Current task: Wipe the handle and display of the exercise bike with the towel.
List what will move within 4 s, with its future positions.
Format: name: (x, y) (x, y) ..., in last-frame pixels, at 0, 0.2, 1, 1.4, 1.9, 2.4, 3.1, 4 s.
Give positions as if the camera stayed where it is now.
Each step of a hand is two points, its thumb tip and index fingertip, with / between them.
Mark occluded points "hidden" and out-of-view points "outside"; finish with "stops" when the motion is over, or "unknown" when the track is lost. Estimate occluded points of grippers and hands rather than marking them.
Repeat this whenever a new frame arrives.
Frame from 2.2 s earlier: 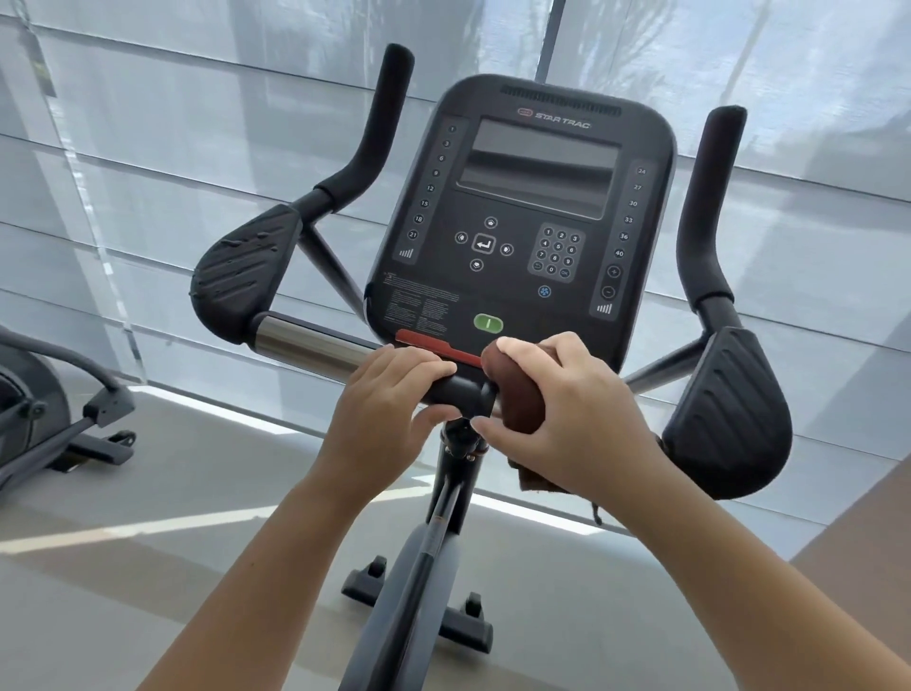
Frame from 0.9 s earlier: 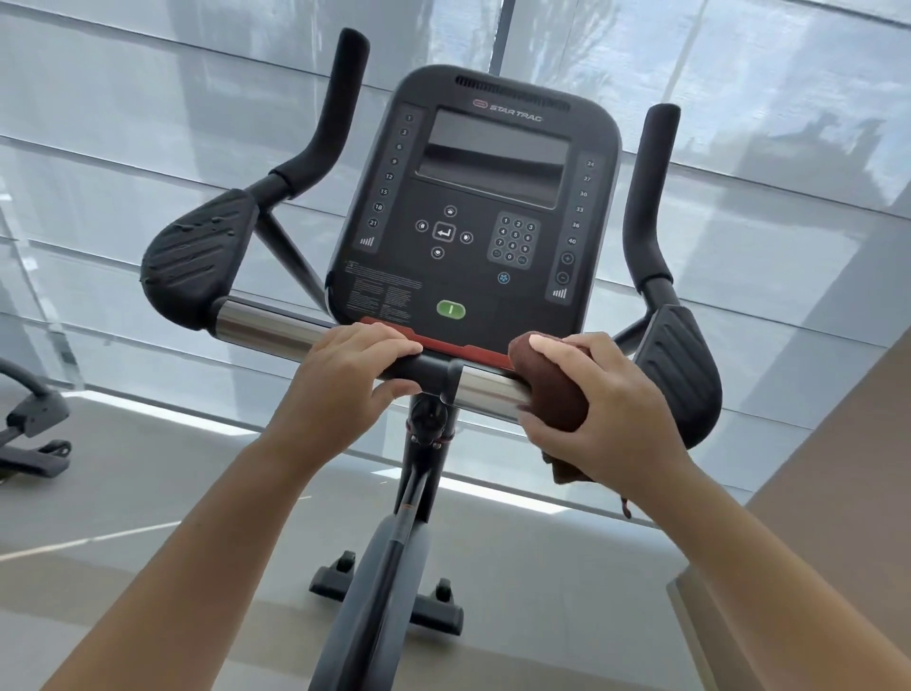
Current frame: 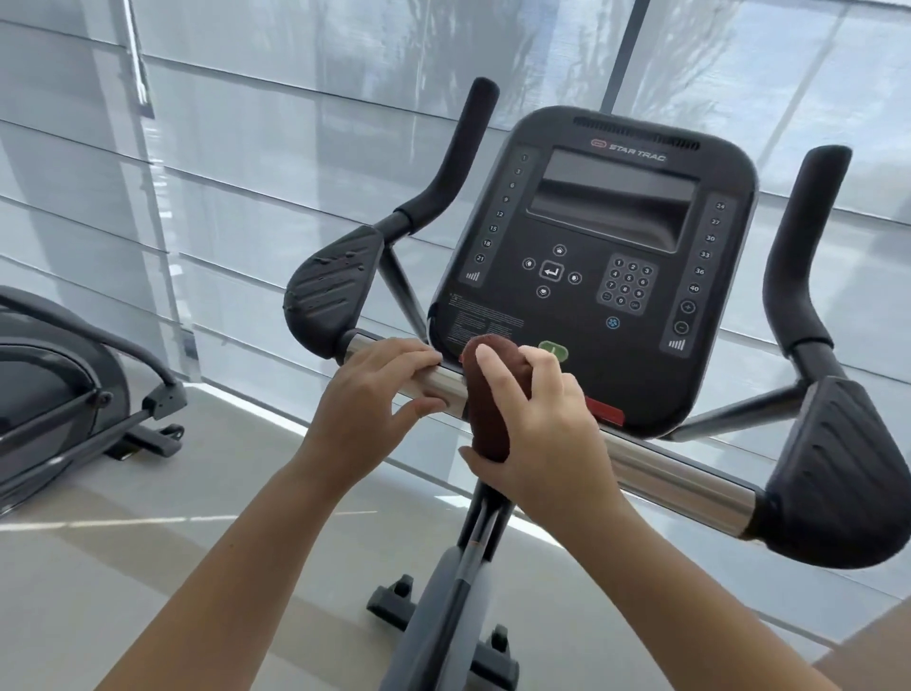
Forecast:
brown towel: (490, 399) (486, 384) (374, 344) (391, 332) (399, 327) (359, 343) (412, 356) (708, 476)
left hand: (437, 403)/(432, 359) (430, 404)/(425, 358) (312, 373)/(311, 332) (328, 387)/(325, 339) (333, 385)/(327, 341) (316, 379)/(327, 336) (319, 371)/(327, 331) (605, 458)/(592, 414)
right hand: (468, 459)/(483, 359) (442, 410)/(461, 316) (324, 362)/(352, 285) (351, 361)/(360, 308) (357, 360)/(353, 311) (329, 380)/(344, 293) (384, 399)/(393, 330) (669, 535)/(678, 429)

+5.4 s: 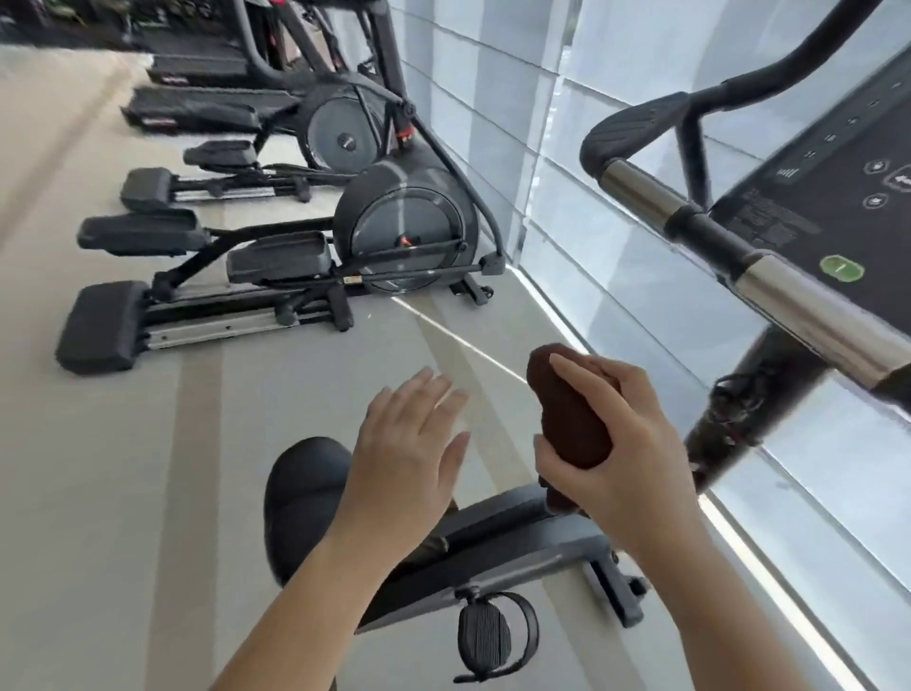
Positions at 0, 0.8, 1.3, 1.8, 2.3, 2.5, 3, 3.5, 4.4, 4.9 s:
brown towel: (571, 417) outside (55, 313) (213, 223) (315, 167) (370, 170) (502, 176) (588, 131) (668, 68) (624, 104)
left hand: (466, 431)/(460, 397) outside outside/(1, 321) (183, 215)/(191, 210) (319, 163)/(332, 159) (373, 175)/(384, 165) (509, 164)/(530, 158) (586, 134)/(609, 124) (607, 122)/(652, 116) (613, 131)/(663, 115)
right hand: (533, 440)/(548, 358) outside (34, 329)/(49, 279) (198, 233)/(216, 201) (304, 171)/(330, 151) (361, 173)/(391, 153) (496, 179)/(530, 155) (582, 130)/(629, 109) (655, 85)/(696, 38) (620, 116)/(643, 88)

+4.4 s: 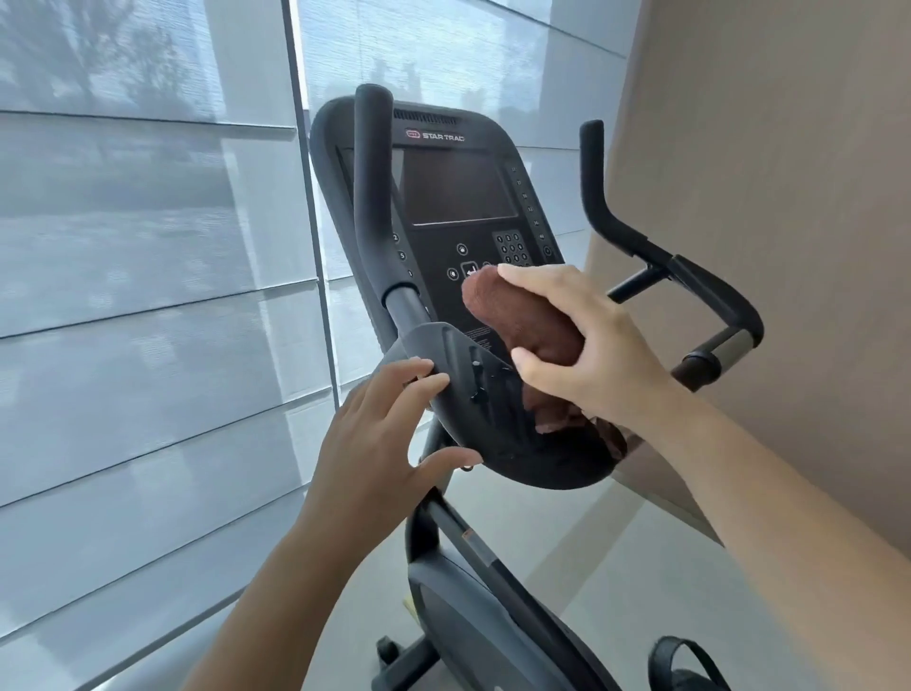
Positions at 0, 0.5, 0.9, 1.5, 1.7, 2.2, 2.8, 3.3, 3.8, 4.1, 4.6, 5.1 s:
brown towel: (531, 328) (548, 403) (477, 334) (559, 336) (472, 343) (530, 352) (493, 430) (445, 418) (432, 364) (483, 434) (609, 417) (634, 446)
left hand: (481, 450)/(439, 387) (468, 448)/(432, 374) (465, 449)/(429, 375) (463, 444)/(430, 373) (461, 443)/(426, 371) (442, 436)/(422, 365) (421, 368)/(438, 308) (416, 367)/(435, 311) (415, 372)/(435, 313) (404, 376)/(433, 317) (454, 397)/(437, 321) (452, 404)/(440, 318)
right hand: (511, 354)/(492, 278) (535, 419)/(490, 371) (456, 346)/(426, 291) (544, 351)/(506, 294) (455, 359)/(420, 309) (511, 362)/(483, 300) (478, 437)/(472, 367) (443, 462)/(420, 396) (413, 371)/(422, 310) (464, 445)/(477, 377) (600, 417)/(612, 366) (610, 451)/(646, 396)

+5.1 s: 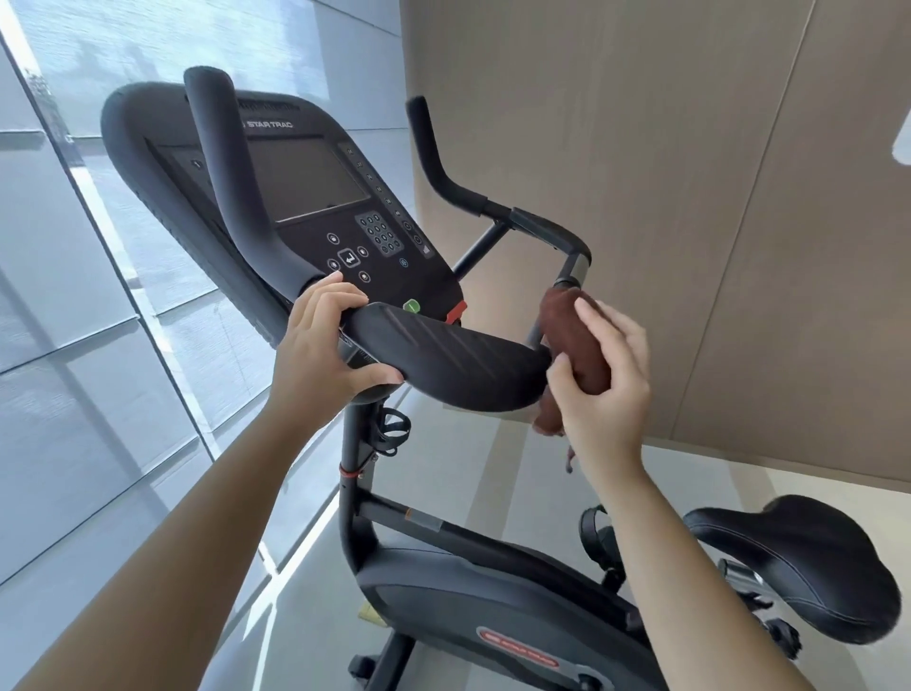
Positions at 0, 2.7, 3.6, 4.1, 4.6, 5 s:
brown towel: (572, 348) (477, 426) (468, 323) (317, 241) (270, 245) (224, 120)
left hand: (414, 371)/(366, 301) (384, 355)/(364, 312) (362, 349)/(364, 310) (260, 273)/(242, 224) (251, 255)/(206, 159) (211, 192)/(202, 147)
right hand: (557, 358)/(569, 307) (469, 423)/(521, 407) (462, 313)/(447, 276) (308, 248)/(293, 192) (273, 263)/(228, 218) (214, 128)/(195, 55)

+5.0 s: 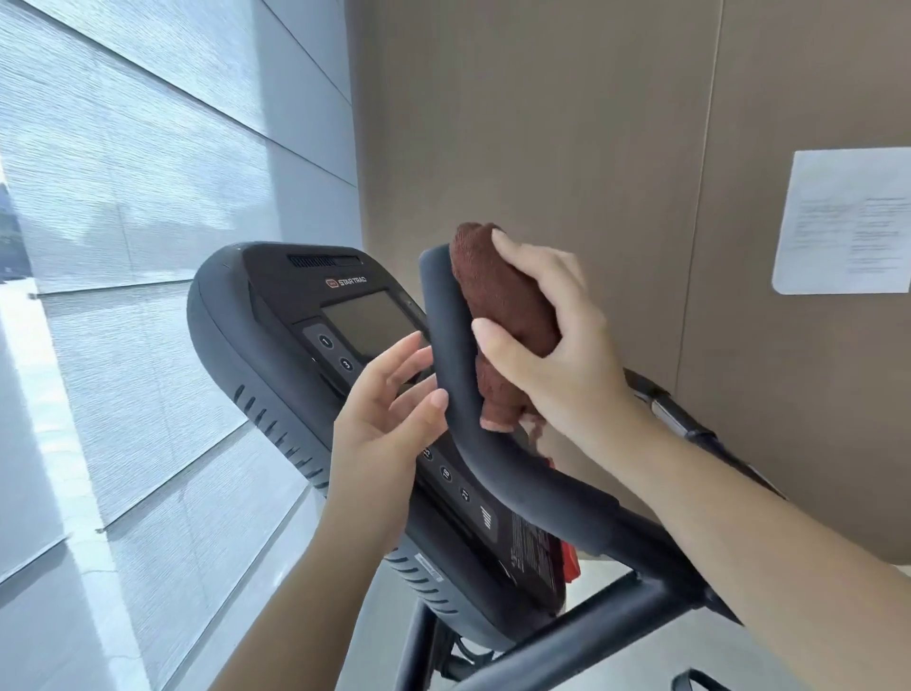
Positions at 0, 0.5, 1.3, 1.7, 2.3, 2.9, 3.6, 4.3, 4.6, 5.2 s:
brown towel: (508, 311) (512, 294) (440, 343) (447, 408) (477, 487) (537, 511) (607, 437) (577, 422) (530, 336) (507, 319)
left hand: (445, 397)/(434, 337) (445, 397)/(437, 343) (395, 422)/(402, 374) (384, 440)/(393, 395) (383, 455)/(386, 441) (379, 453)/(387, 437) (473, 417)/(446, 339) (486, 431)/(464, 353) (481, 435)/(454, 353) (482, 438)/(463, 353)
right hand: (481, 318)/(487, 236) (495, 310)/(485, 228) (428, 360)/(407, 291) (439, 421)/(409, 355) (471, 499)/(443, 439) (526, 529)/(470, 460) (586, 452)/(533, 389) (555, 439)/(530, 382) (503, 352)/(519, 282) (484, 333)/(501, 262)

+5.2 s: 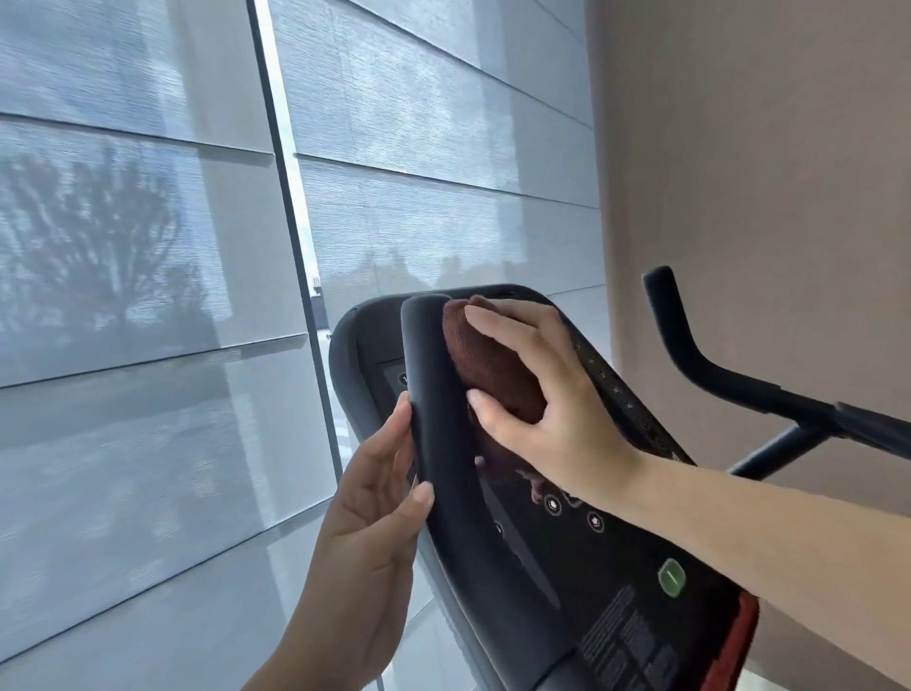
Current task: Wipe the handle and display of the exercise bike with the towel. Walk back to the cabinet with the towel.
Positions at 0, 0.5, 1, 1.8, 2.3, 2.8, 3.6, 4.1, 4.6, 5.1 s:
brown towel: (498, 370) (531, 498) (586, 527) (579, 625) outside outside outside hidden hidden hidden
right hand: (477, 384)/(472, 309) (516, 519)/(458, 447) (566, 554)/(468, 492) (545, 640)/(450, 546) unknown

